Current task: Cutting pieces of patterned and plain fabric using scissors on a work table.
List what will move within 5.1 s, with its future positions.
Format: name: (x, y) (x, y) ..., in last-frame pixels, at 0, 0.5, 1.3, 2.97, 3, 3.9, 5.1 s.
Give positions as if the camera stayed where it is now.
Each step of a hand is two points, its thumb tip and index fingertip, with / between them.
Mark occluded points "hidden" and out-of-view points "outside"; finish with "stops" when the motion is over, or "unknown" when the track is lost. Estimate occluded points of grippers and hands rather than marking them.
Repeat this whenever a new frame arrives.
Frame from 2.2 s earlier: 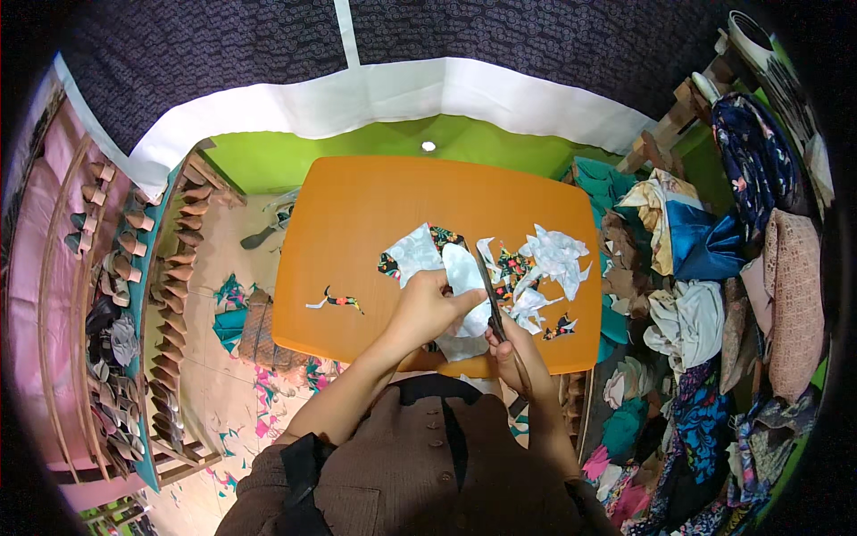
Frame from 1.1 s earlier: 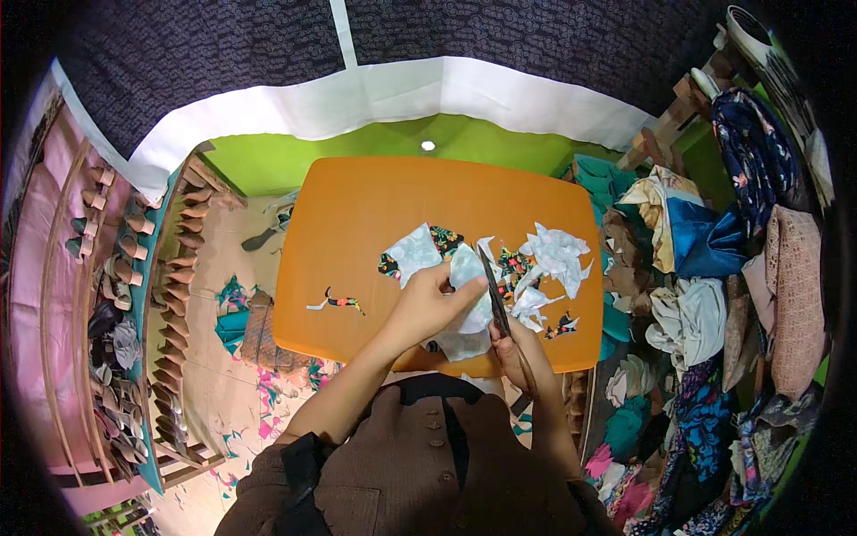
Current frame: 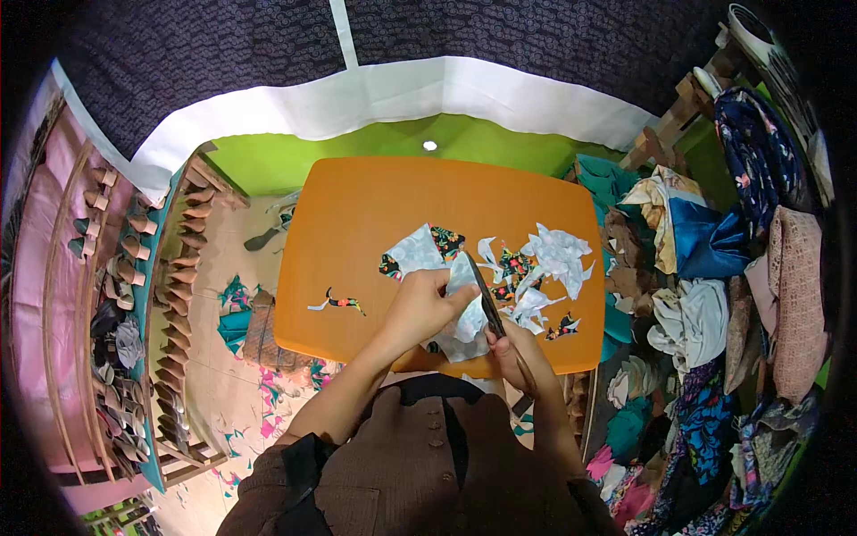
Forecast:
large metal scissors: (493, 319) (491, 322) (494, 319) (491, 317) (491, 317) (510, 305) (538, 250)
pale white-backed fabric piece: (466, 292) (463, 299) (467, 300) (463, 305) (463, 305) (468, 296) (479, 323)
left hand: (475, 290)/(450, 304) (472, 298)/(445, 309) (477, 290)/(458, 309) (472, 301)/(447, 318) (472, 301)/(446, 317) (462, 268)/(476, 278) (477, 305)/(485, 303)
right hand: (495, 342)/(490, 335) (488, 345)/(487, 338) (503, 342)/(485, 332) (499, 338)/(489, 341) (500, 337)/(489, 341) (478, 322)/(489, 309) (520, 258)/(529, 254)

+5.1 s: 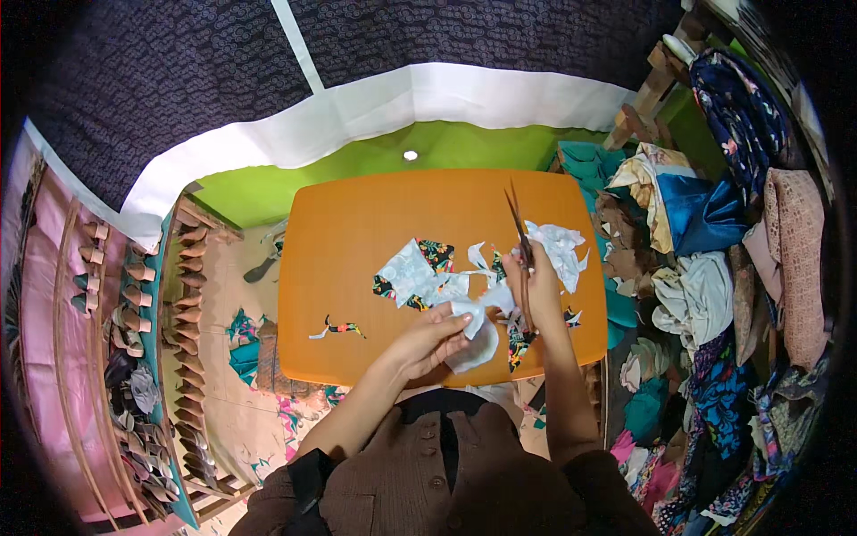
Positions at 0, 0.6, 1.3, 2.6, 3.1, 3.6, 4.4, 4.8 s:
large metal scissors: (525, 252) (476, 338) (487, 307) (489, 310) (472, 328) (468, 326) (473, 327) (478, 327)
pale white-backed fabric piece: (473, 335) (445, 284) (442, 277) (431, 280) (428, 282) (426, 280) (430, 280) (440, 280)
left hand: (469, 318)/(477, 314) (453, 287)/(425, 264) (448, 289)/(409, 271) (439, 284)/(435, 278) (452, 292)/(435, 282) (447, 289)/(429, 278) (453, 293)/(436, 281) (457, 293)/(432, 294)
right hand: (507, 263)/(516, 257) (474, 345)/(459, 343) (468, 309)/(466, 314) (474, 331)/(473, 317) (483, 343)/(458, 333) (485, 349)/(459, 339) (491, 345)/(461, 339) (482, 332)/(465, 342)

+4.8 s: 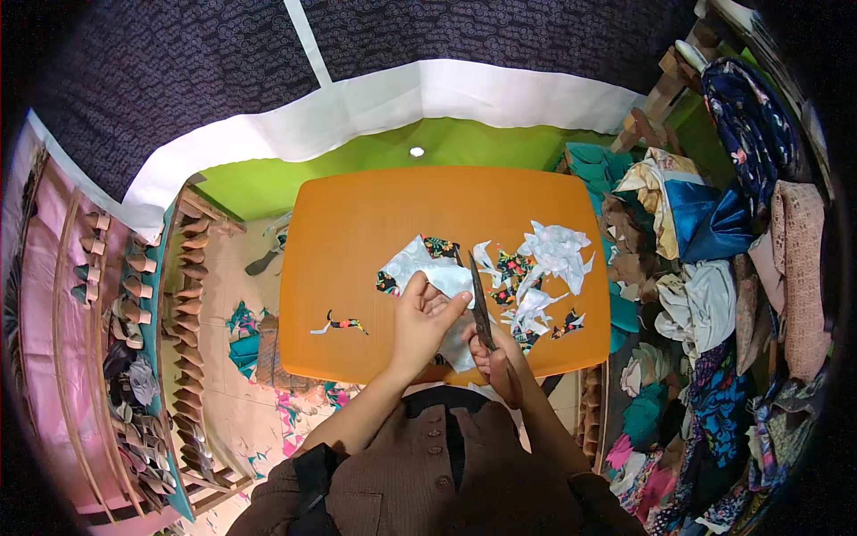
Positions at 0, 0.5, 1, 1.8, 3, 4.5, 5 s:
large metal scissors: (483, 328) (484, 327) (484, 328) (485, 334) (487, 338) (487, 338) (483, 347)
pale white-backed fabric piece: (447, 280) (447, 278) (448, 283) (445, 286) (448, 301) (451, 307) (443, 304)
left hand: (464, 294)/(439, 295) (460, 289)/(449, 285) (463, 295)/(458, 286) (468, 312)/(447, 282) (462, 303)/(457, 305) (463, 323)/(455, 296) (450, 298)/(452, 278)
right hand: (488, 334)/(470, 343) (486, 354)/(475, 343) (493, 355)/(472, 340) (504, 356)/(478, 350) (493, 353)/(483, 358) (493, 363)/(483, 357) (482, 366)/(484, 364)

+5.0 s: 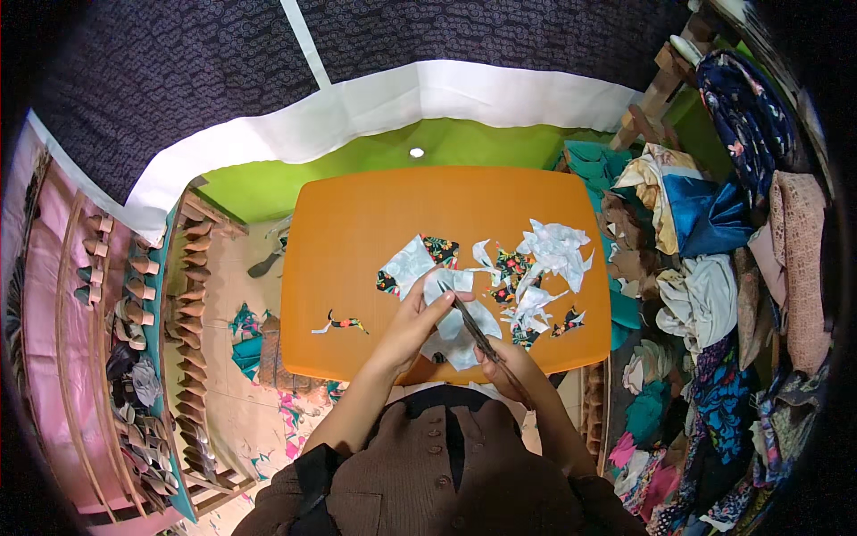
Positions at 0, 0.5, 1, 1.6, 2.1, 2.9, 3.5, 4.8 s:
large metal scissors: (483, 343) (490, 341) (498, 331) (487, 346) (484, 344) (479, 348) (478, 348) (482, 327)
pale white-backed fabric piece: (443, 300) (450, 309) (442, 299) (451, 312) (450, 311) (450, 317) (453, 319) (456, 300)
left hand: (450, 294)/(452, 274) (439, 292)/(451, 299) (450, 306)/(446, 284) (459, 324)/(440, 270) (459, 322)/(424, 263) (452, 331)/(423, 261) (456, 333)/(430, 261) (459, 297)/(457, 300)
right hand: (482, 361)/(484, 360) (489, 360)/(491, 361) (497, 349)/(492, 350) (491, 365)/(482, 362) (493, 357)/(483, 366) (476, 365)/(472, 361) (477, 361)/(467, 358) (491, 352)/(477, 342)

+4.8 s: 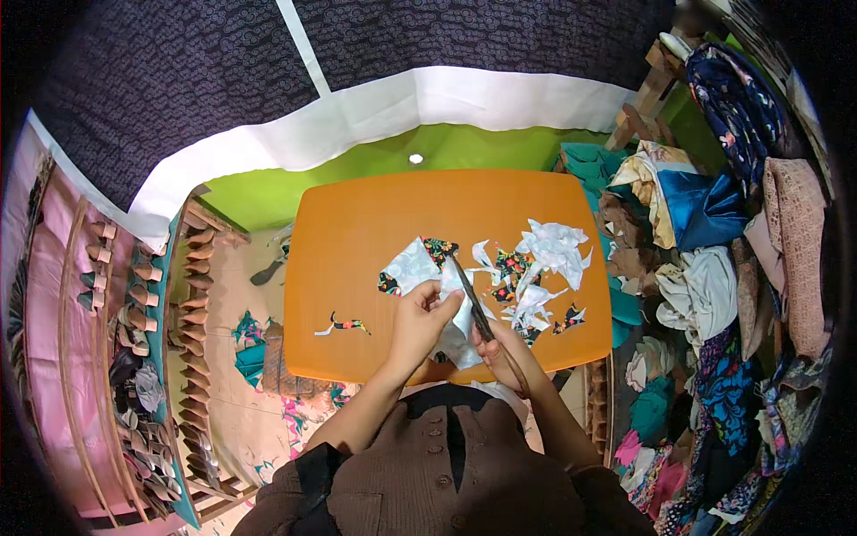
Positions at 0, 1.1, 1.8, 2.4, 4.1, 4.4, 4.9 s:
left hand: (459, 294)/(457, 298) (453, 287)/(452, 279) (461, 299)/(456, 295) (453, 294)/(450, 293) (462, 303)/(447, 316) (463, 297)/(449, 316) (464, 302)/(450, 323)
right hand: (491, 346)/(478, 339) (492, 346)/(469, 337) (499, 347)/(469, 319) (489, 348)/(468, 349) (493, 346)/(468, 333) (494, 342)/(470, 341) (478, 355)/(472, 341)

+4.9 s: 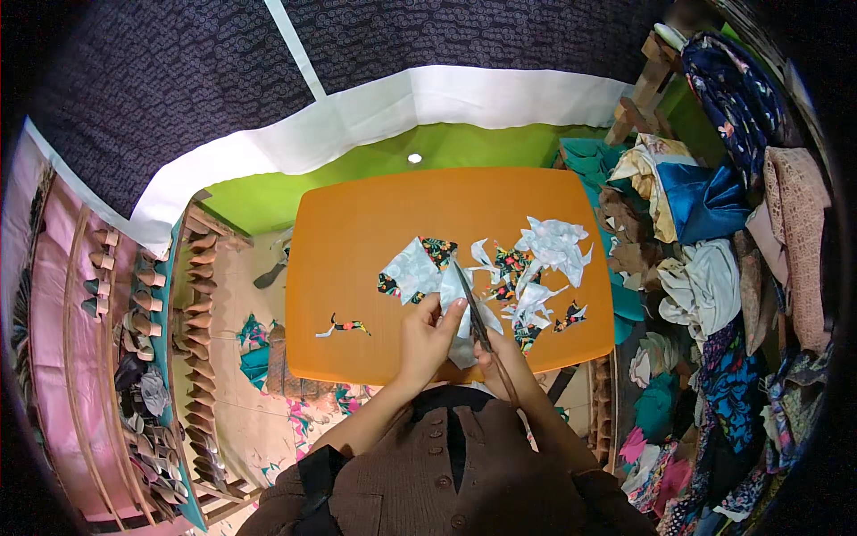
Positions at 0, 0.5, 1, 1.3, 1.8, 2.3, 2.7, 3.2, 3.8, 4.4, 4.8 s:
left hand: (461, 301)/(448, 322) (464, 302)/(449, 323) (453, 296)/(451, 292) (459, 300)/(458, 297) (464, 301)/(452, 317) (465, 301)/(455, 311) (461, 290)/(460, 299) (464, 291)/(460, 303) (473, 298)/(464, 315) (471, 306)/(448, 324) (469, 305)/(458, 311)
right hand: (475, 355)/(471, 341) (486, 348)/(470, 341) (475, 354)/(474, 340) (492, 352)/(474, 337) (493, 350)/(470, 345) (491, 344)/(471, 349) (481, 351)/(474, 344) (491, 344)/(475, 351) (508, 352)/(477, 345) stops

